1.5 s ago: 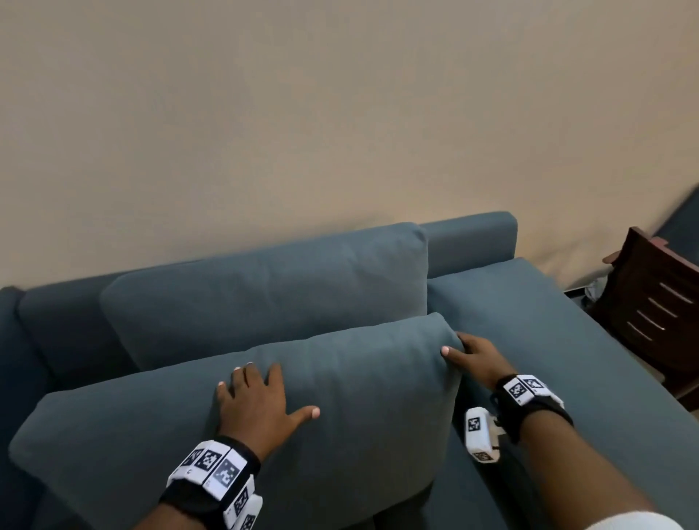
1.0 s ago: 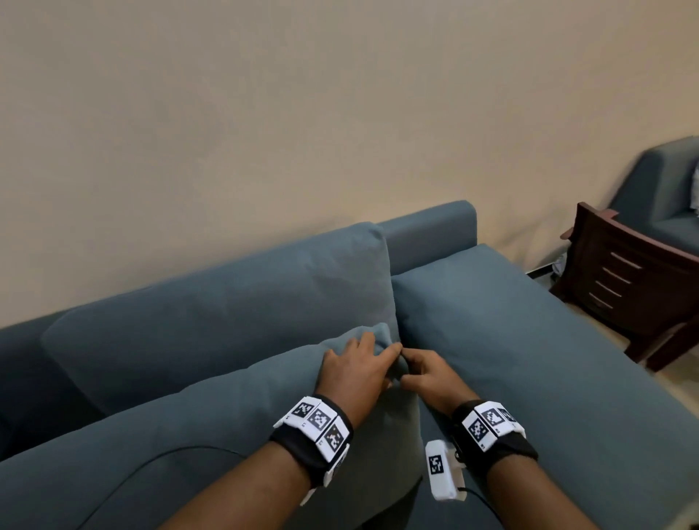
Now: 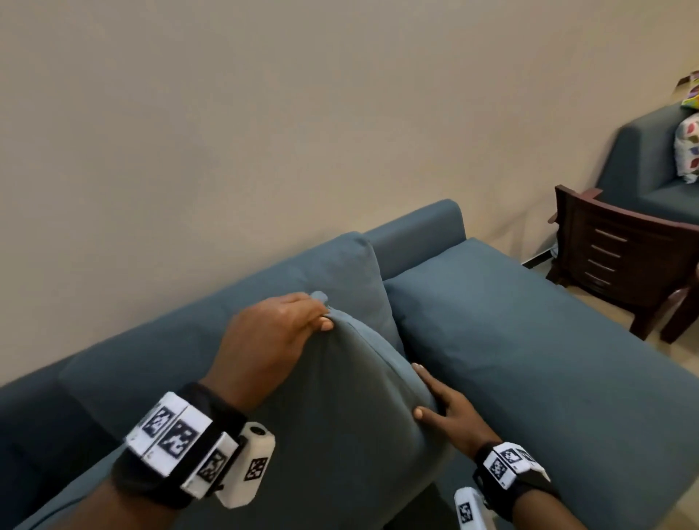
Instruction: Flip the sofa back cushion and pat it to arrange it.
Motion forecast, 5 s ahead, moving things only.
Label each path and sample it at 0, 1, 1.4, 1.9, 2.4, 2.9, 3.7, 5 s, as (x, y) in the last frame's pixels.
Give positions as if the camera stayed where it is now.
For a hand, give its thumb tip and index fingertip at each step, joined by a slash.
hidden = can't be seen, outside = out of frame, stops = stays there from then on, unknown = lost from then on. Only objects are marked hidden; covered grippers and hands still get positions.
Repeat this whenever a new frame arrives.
blue-gray sofa back cushion: (284, 454) outside outside outside outside outside outside outside
left hand: (322, 318)/(320, 324) outside outside outside outside outside outside outside
right hand: (411, 414)/(413, 365) (111, 394)/(155, 386) outside outside outside outside (197, 338)/(222, 291) (185, 309)/(203, 261)

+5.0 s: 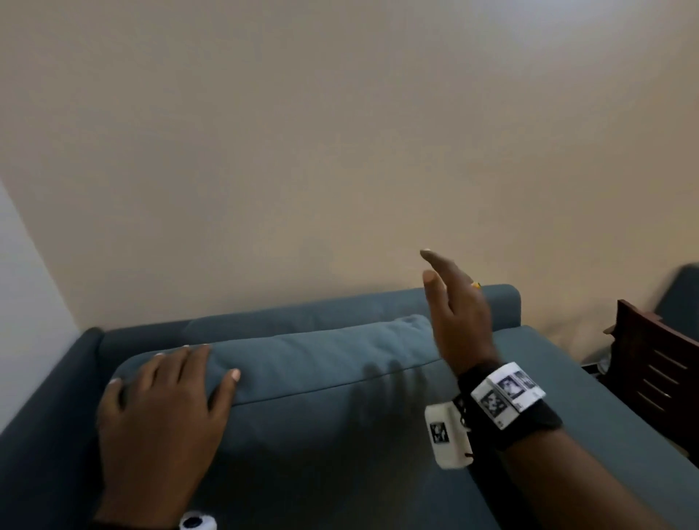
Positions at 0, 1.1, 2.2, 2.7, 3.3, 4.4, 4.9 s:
blue-gray sofa back cushion: (300, 437) (255, 462) (248, 475) (237, 472) (255, 471) (315, 470) (372, 460)
left hand: (235, 383)/(207, 373) (194, 386)/(177, 364) (132, 383)/(115, 333) (32, 385)/(134, 357) (131, 386)/(152, 347) (240, 416)/(215, 351) (364, 450)/(316, 359)
right hand: (396, 296)/(397, 271) (311, 333)/(308, 288) (191, 364)/(194, 317) (121, 423)/(111, 354) (161, 366)/(162, 317) (414, 336)/(427, 334) (343, 370)/(381, 303)

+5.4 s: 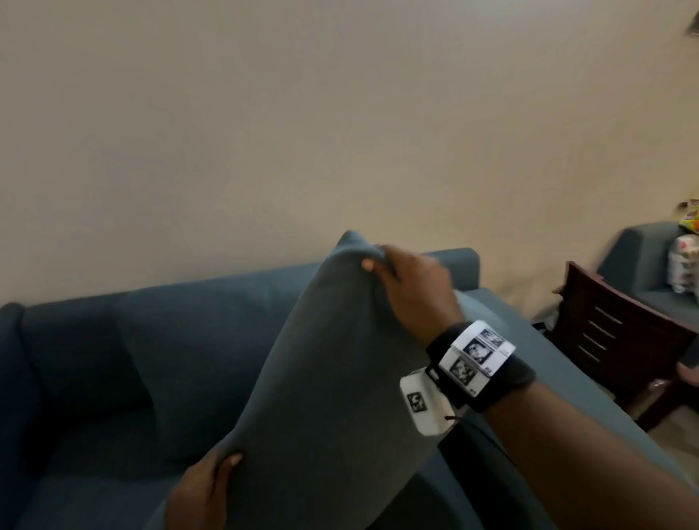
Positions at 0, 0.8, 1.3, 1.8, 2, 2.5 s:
blue-gray sofa back cushion: (339, 410) outside outside outside outside outside
left hand: (230, 470)/(230, 455) outside unknown
right hand: (366, 258)/(369, 259) (63, 315)/(97, 331) outside outside outside/(6, 285) (44, 327)/(70, 326)

